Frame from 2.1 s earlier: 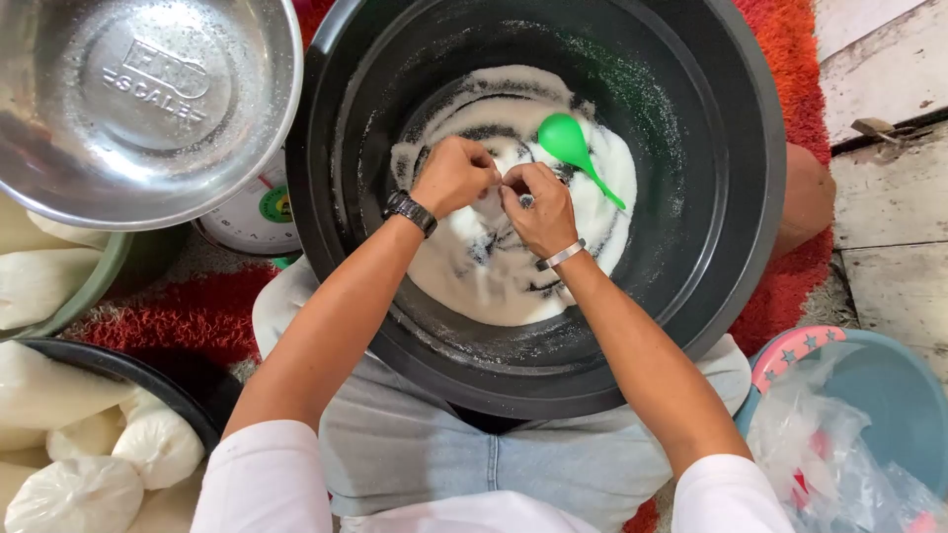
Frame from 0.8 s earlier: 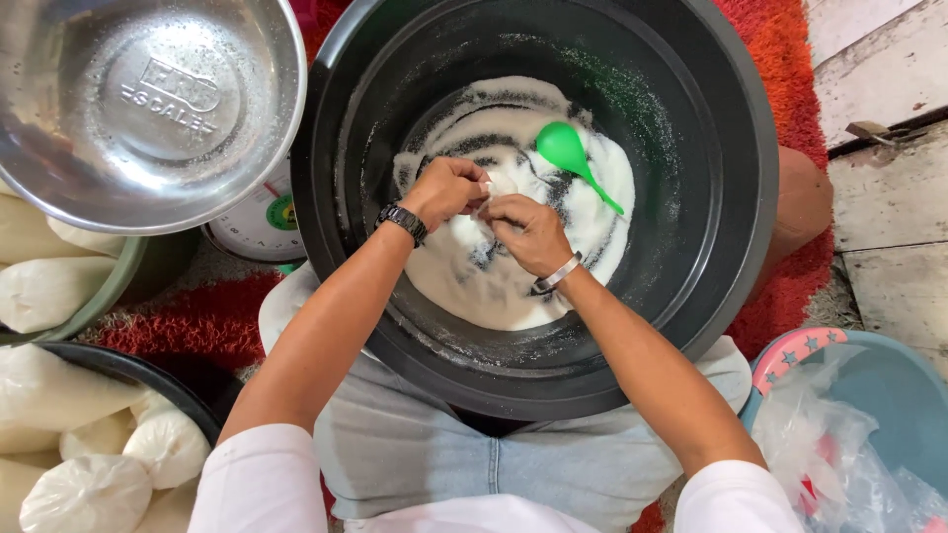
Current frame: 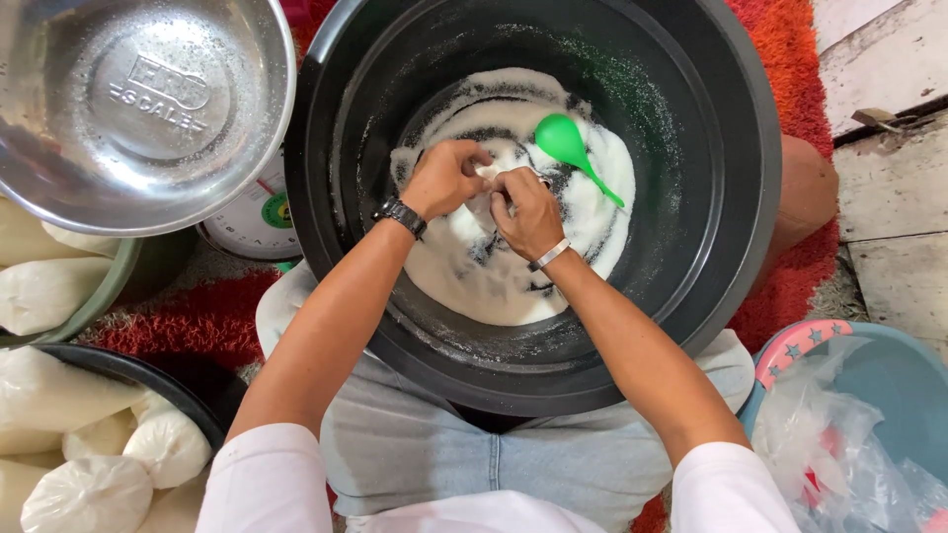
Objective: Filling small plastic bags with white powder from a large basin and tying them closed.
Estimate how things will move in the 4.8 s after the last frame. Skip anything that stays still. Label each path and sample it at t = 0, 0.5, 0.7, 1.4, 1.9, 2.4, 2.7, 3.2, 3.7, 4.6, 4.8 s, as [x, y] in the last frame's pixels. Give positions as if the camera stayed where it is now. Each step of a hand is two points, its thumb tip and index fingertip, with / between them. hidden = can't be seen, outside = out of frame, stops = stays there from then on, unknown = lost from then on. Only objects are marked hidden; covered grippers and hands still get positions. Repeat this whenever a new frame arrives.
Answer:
green plastic scoop: [567, 147] [567, 147] [567, 147] [567, 147] [567, 147] [567, 147] [578, 147] [622, 163] [909, 378] [794, 403] [794, 403]
clear plastic powder bag: [481, 204] [482, 205] [482, 206] [483, 201] [484, 208] [506, 198] [509, 200] [510, 192] [504, 196] [540, 182] [543, 177]
left hand: [482, 179]/[485, 167] [487, 169]/[489, 174] [486, 172]/[489, 181] [485, 167]/[493, 165] [483, 176]/[493, 175] [491, 179]/[503, 182] [482, 184]/[496, 180] [491, 171]/[503, 162] [484, 169]/[493, 165] [496, 126]/[443, 147] [467, 152]/[447, 175]
right hand: [496, 193]/[493, 190] [499, 193]/[493, 191] [500, 194]/[496, 193] [491, 196]/[490, 193] [502, 196]/[493, 187] [569, 149]/[569, 155] [607, 192]/[600, 194] [632, 210]/[638, 206] [868, 420]/[880, 422] [600, 158]/[595, 155] [569, 135]/[611, 143]

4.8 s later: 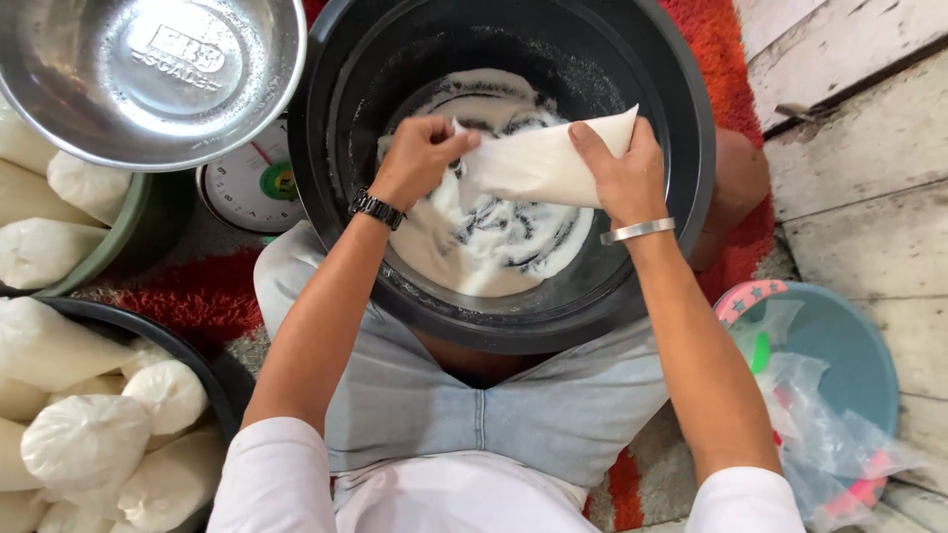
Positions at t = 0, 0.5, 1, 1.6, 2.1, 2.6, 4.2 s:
clear plastic powder bag: [541, 163] [514, 148] [511, 143] [484, 144] [491, 155] [540, 98] [825, 383]
left hand: [471, 140]/[452, 161] [448, 163]/[446, 167] [441, 152]/[440, 159] [466, 145]/[467, 132] [450, 125]/[454, 108] [447, 121]/[450, 113] [429, 127]/[436, 133]
right hand: [564, 124]/[600, 133] [525, 102]/[552, 105] [541, 83]/[539, 90] [485, 160]/[482, 136] [524, 143]/[518, 145] [574, 83]/[566, 74] [858, 430]/[851, 430]

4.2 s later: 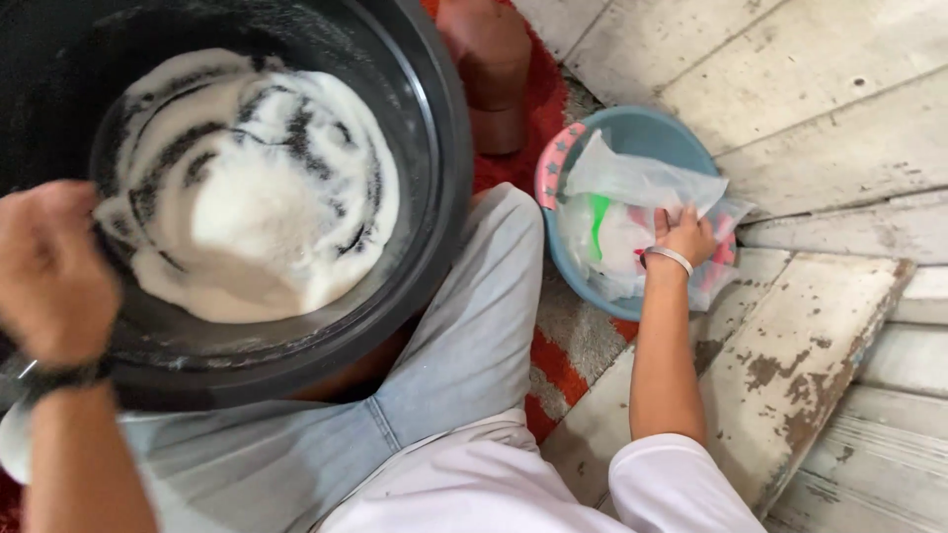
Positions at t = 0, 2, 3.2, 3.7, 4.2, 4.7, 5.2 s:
clear plastic powder bag: hidden outside [287, 244] [275, 235] [264, 241] [284, 236] [280, 245]
left hand: [58, 204]/[83, 203] outside [301, 252]/[259, 215] [275, 234]/[270, 231] [244, 239]/[256, 226] [282, 236]/[270, 228] [274, 237]/[262, 220]
right hand: [692, 206]/[688, 209] [384, 131]/[373, 119] [278, 230]/[269, 223] [290, 213]/[293, 197] [282, 229]/[269, 214] [270, 230]/[260, 223] [266, 225]/[258, 222]

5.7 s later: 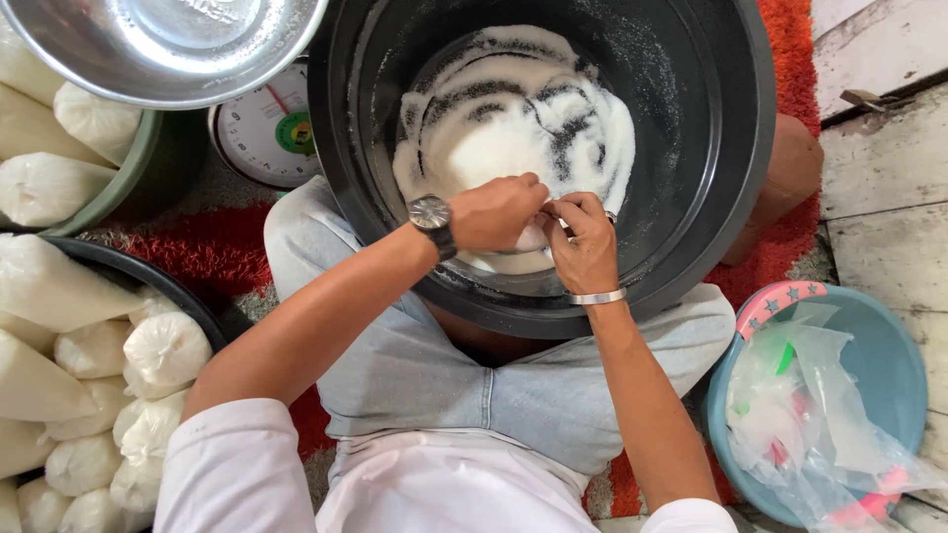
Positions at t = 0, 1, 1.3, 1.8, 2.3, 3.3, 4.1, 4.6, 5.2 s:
left hand: [529, 223]/[531, 211] [528, 221]/[534, 211] [534, 221]/[533, 217] [530, 214]/[530, 207] [517, 205]/[534, 200] [527, 211]/[526, 208] [532, 218]/[534, 203] [517, 210]/[521, 215] [489, 205]/[490, 211]
right hand: [544, 213]/[540, 211] [548, 212]/[542, 215] [547, 215]/[542, 218] [543, 216]/[543, 214] [551, 215]/[545, 214] [558, 213]/[561, 192] [555, 205]/[552, 204] [559, 217]/[556, 210] [586, 207]/[585, 206]

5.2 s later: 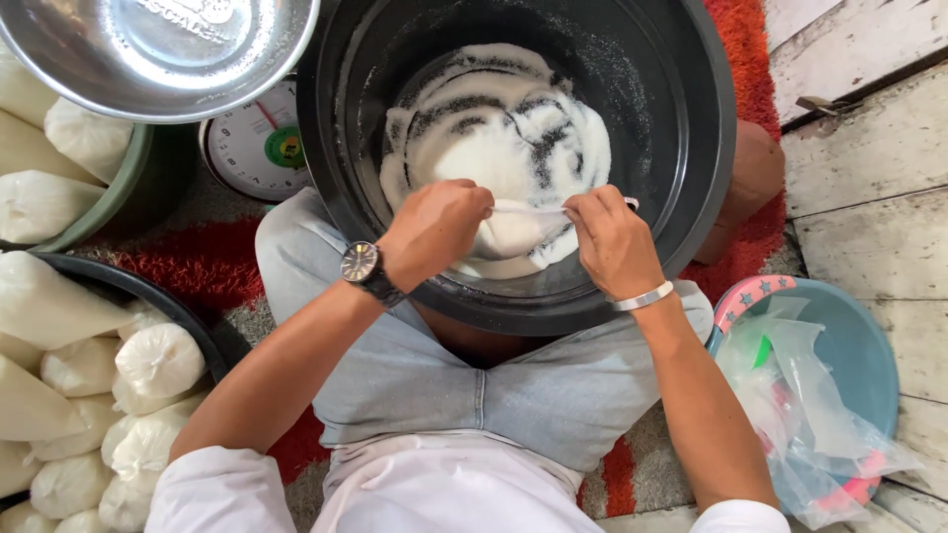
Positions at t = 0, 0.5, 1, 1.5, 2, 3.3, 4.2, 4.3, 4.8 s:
clear plastic powder bag: [515, 230] [533, 212] [598, 156] [583, 142] [581, 130] [599, 117] [609, 120] [612, 123] [618, 134]
left hand: [475, 210]/[475, 215] [551, 176]/[556, 176] [662, 79]/[653, 76] [493, 77]/[496, 66] [469, 87]/[471, 87] [473, 90]/[471, 96] [478, 96]/[475, 100] [481, 102]/[477, 107] [493, 118]/[486, 119]
right hand: [567, 208]/[566, 207] [573, 163]/[566, 162] [652, 160]/[578, 157] [673, 117]/[675, 124] [660, 78]/[674, 96] [713, 38]/[722, 81] [735, 38]/[751, 87] [738, 45]/[751, 93] [740, 59]/[748, 94]

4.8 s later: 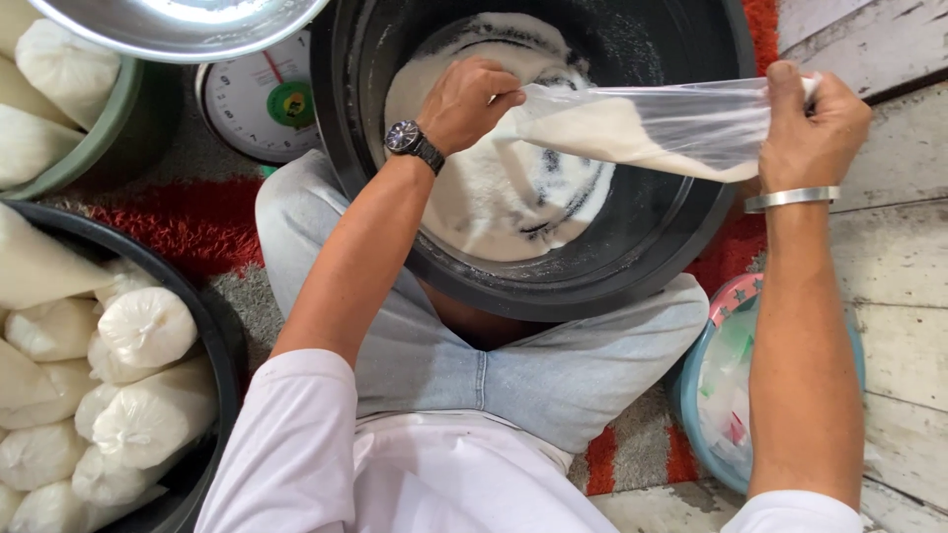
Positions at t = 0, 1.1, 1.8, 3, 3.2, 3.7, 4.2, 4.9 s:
green plastic scoop: [736, 343] [736, 343] [736, 343] [736, 343] [736, 343] [736, 343] [736, 343] [745, 362]
clear plastic powder bag: [646, 126] [627, 130] [643, 105] [632, 98] [633, 97] [673, 98] [868, 332] [800, 385]
left hand: [519, 94]/[512, 95] [506, 102]/[490, 110] [501, 101]/[489, 112] [492, 111]/[489, 116] [494, 109]/[488, 115] [494, 106]/[493, 96] [512, 109]/[508, 101] [509, 112]/[503, 107]
right hand: [777, 62]/[778, 99] [713, 128]/[718, 104] [747, 57]/[769, 43] [737, 37]/[730, 36] [753, 52]/[732, 38] [798, 124]/[777, 89] [932, 436]/[935, 421] [717, 386]/[712, 393]

